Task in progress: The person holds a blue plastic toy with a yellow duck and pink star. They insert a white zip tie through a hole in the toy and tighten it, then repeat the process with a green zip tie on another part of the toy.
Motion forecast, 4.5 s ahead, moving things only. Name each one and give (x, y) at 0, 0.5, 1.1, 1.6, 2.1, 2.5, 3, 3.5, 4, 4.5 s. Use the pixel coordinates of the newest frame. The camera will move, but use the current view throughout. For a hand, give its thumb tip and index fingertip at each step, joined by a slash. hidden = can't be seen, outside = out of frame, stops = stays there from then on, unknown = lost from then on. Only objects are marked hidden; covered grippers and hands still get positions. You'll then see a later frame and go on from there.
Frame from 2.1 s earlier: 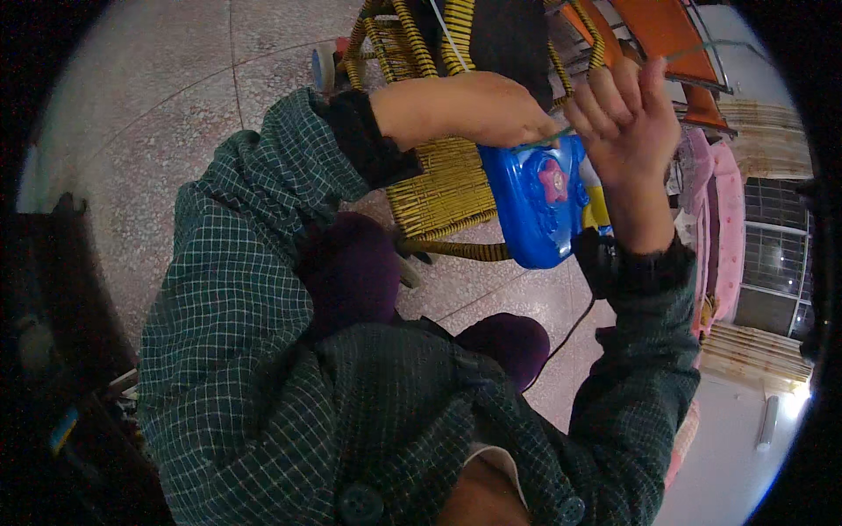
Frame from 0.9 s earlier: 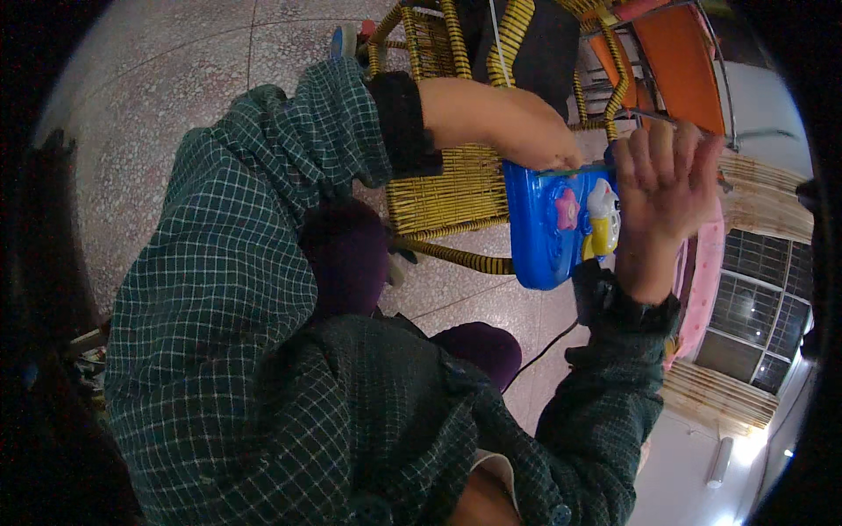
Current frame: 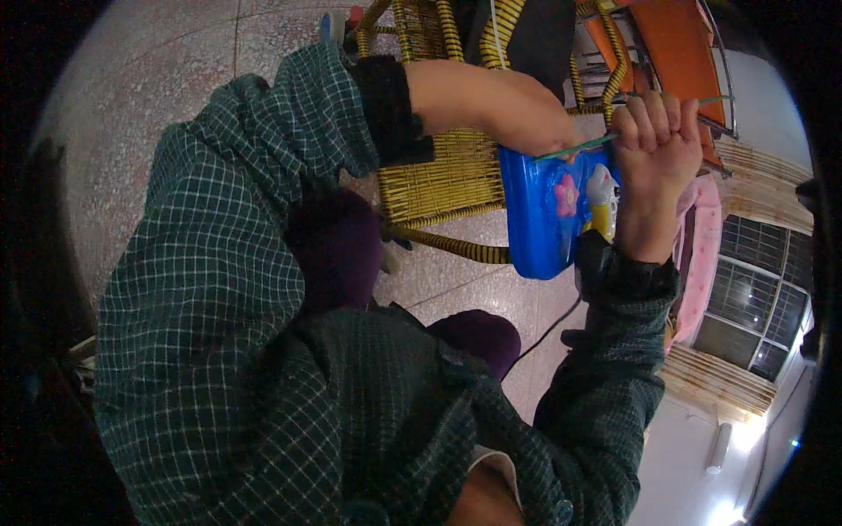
blue plastic toy tray: (562, 208) (565, 211) (566, 207) (566, 206) (570, 207) (580, 214) (569, 212) stops
green zip tie: (625, 133) (647, 143) (626, 139) (665, 110) (670, 132) (672, 235) (694, 191) (702, 232) (743, 209) (660, 193)
white zip tie: (497, 39) (500, 40) (504, 41) (508, 36) (508, 39) (505, 49) (464, 58) (421, 71) (421, 70) (408, 78)
left hand: (565, 157)/(563, 153) (565, 158)/(564, 153) (566, 159)/(569, 157) (569, 157)/(566, 154) (571, 158)/(574, 154) (568, 161)/(576, 158) (586, 88)/(586, 91) (572, 132)/(568, 125) (565, 130)/(560, 122) (581, 146)/(570, 137)
right hand: (715, 90)/(690, 127) (732, 117)/(706, 157) (698, 95)/(683, 126) (725, 83)/(696, 126) (732, 123)/(698, 155) (787, 297)/(735, 297) (774, 215)/(734, 226) (755, 262)/(701, 250) unknown

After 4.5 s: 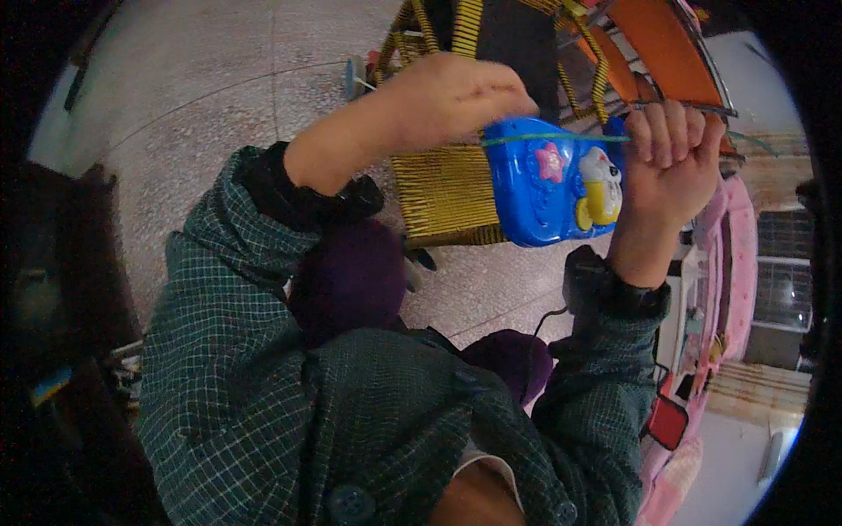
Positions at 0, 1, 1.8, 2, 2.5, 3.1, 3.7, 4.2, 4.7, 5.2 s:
green zip tie: (625, 138) (425, 201) (391, 303) (371, 283) (344, 322) (97, 370) hidden hidden hidden hidden
white zip tie: (368, 87) (194, 157) (256, 188) (270, 199) (190, 320) (176, 383) (90, 227) (539, 216) (616, 205) (566, 220)
left hand: (519, 107)/(518, 109) (305, 245)/(316, 237) (341, 293)/(354, 274) (356, 305)/(360, 288) (335, 345)/(313, 345) (124, 387)/(117, 385) unknown
right hand: (729, 122)/(702, 149) (417, 175)/(414, 166) (375, 268)/(346, 297) (340, 305)/(345, 302) (333, 337)/(341, 311) (363, 262)/(354, 235) (411, 258)/(397, 251) (520, 249)/(492, 246) (607, 229)/(587, 234) (568, 249)/(548, 261)

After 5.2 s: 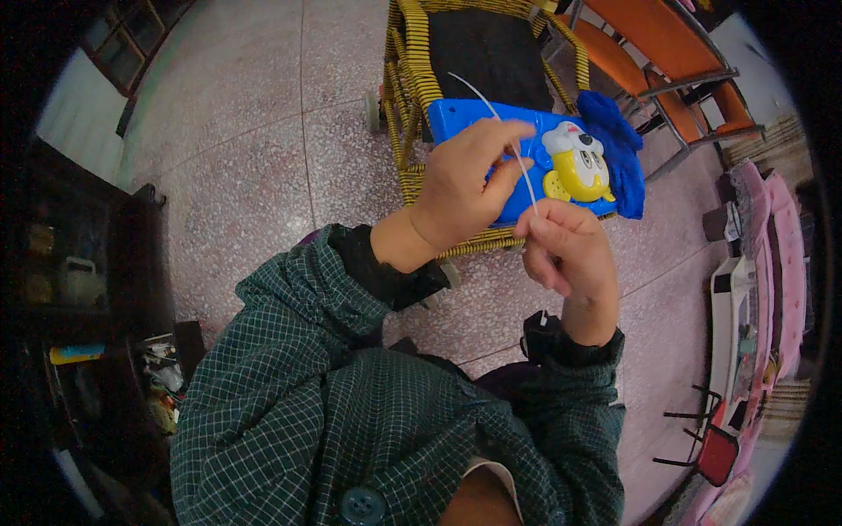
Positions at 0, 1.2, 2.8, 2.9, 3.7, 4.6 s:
blue plastic toy tray: (529, 153) (529, 153) (530, 165) (532, 164) (539, 176) (535, 173)
white zip tie: (529, 187) (613, 182) (599, 112) (600, 109) (537, 88) (537, 118)
left hand: (516, 160)/(525, 138) (511, 147)/(513, 133) (431, 110)/(451, 129) (436, 108)/(458, 126) (468, 107)/(481, 136) (446, 103)/(473, 139)
right hand: (535, 216)/(518, 233) (644, 184)/(614, 174) (691, 155)/(659, 121) (691, 150)/(659, 118) (608, 101)/(591, 86) (595, 96)/(567, 109)

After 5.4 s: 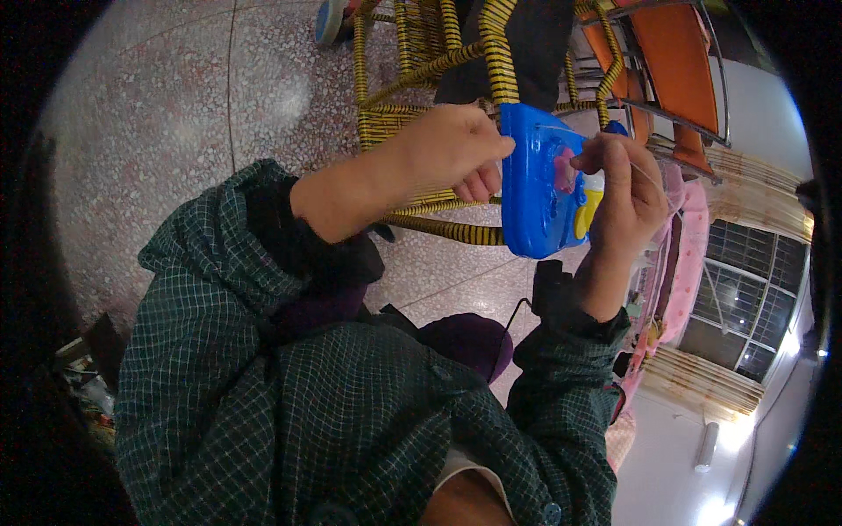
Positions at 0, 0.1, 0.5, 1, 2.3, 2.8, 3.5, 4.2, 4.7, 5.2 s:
white zip tie: (631, 164) (635, 170) (597, 150) (612, 168) (607, 159) (586, 147) (603, 157) (570, 172) (577, 157) (574, 159)
left hand: (514, 143)/(500, 161) (513, 153)/(506, 164) (513, 221)/(523, 164) (512, 233)/(530, 168) (513, 231)/(529, 178) (490, 170)/(497, 154) (502, 172)/(504, 175) (502, 186)/(499, 193) stops
right hand: (614, 144)/(602, 135) (616, 147)/(603, 140) (632, 159)/(612, 151) (640, 159)/(622, 158) (589, 149)/(585, 146) (615, 151)/(605, 144) (575, 142)/(574, 140) (542, 148)/(547, 137) (563, 149)/(559, 143) (572, 155)/(565, 146)

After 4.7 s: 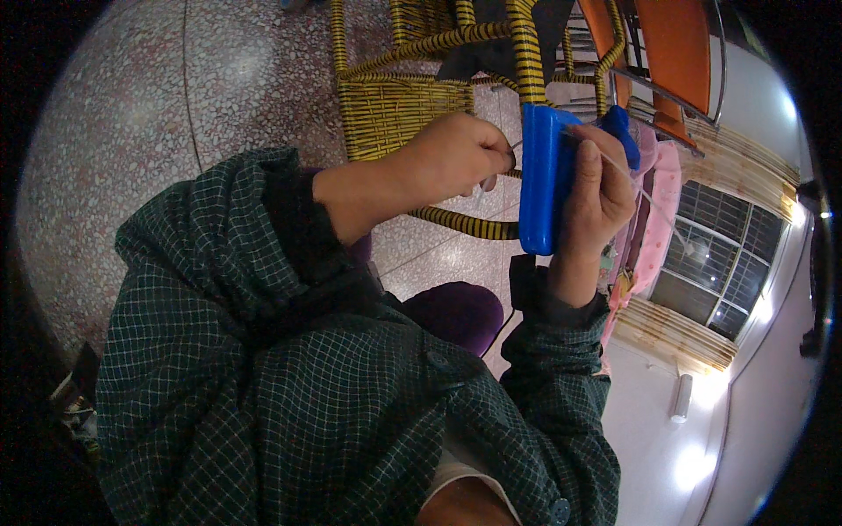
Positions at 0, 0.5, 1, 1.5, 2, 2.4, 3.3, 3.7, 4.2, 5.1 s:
white zip tie: (595, 149) (592, 150) (593, 159) (580, 149) (496, 155) (488, 158) (506, 185) (507, 186) (500, 178) (504, 153)
left hand: (511, 165)/(503, 174) (511, 166)/(501, 176) (510, 172)/(500, 182) (493, 165)/(477, 163) (436, 175)/(425, 172) (445, 180)/(434, 174) (521, 158)/(503, 181) (521, 155)/(502, 178) (520, 159)/(502, 179) (483, 136)/(492, 128)
right hand: (584, 141)/(579, 133) (595, 150)/(586, 138) (584, 150)/(581, 142) (585, 149)/(583, 137) (581, 156)/(583, 144) (575, 162)/(582, 150) (561, 160)/(566, 151) stops

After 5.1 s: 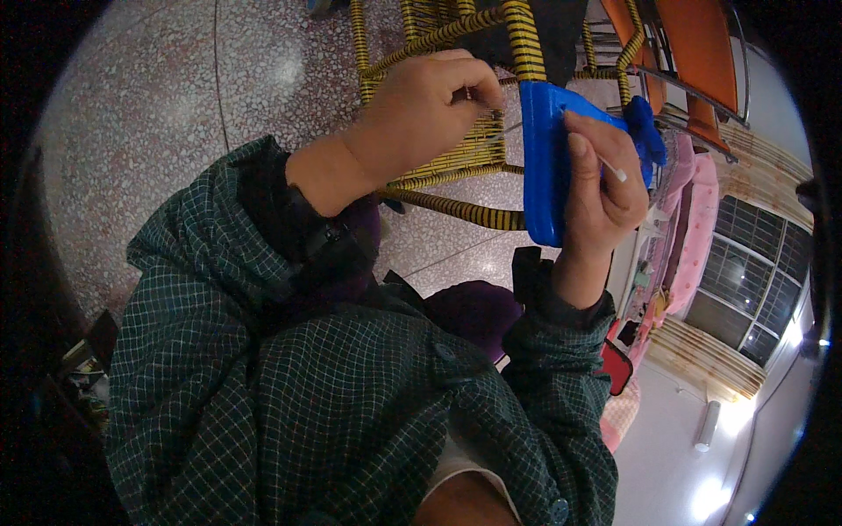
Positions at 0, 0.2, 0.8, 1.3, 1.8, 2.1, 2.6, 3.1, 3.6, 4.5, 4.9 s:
white zip tie: (507, 130) (512, 130) (565, 131) (546, 141) (527, 132) (531, 137) (532, 138) (534, 147) (547, 156) (525, 146) (491, 143)
left hand: (487, 116)/(494, 107) (487, 138)/(504, 130) (518, 125)/(510, 128) (540, 127)/(519, 170) (504, 155)/(494, 152) (505, 153)/(496, 167) (515, 141)/(508, 169) (489, 116)/(481, 123) (492, 139)/(498, 122) (502, 169)/(522, 151) (462, 126)/(494, 121)
right hand: (571, 135)/(574, 122) (572, 135)/(576, 124) (557, 160)/(601, 108) (563, 168)/(600, 113) (565, 164)/(589, 116) (567, 161)/(583, 118) (561, 158)/(568, 121) (547, 156)/(545, 127) (552, 158)/(552, 126) (567, 151)/(577, 124) (569, 153)/(576, 126)

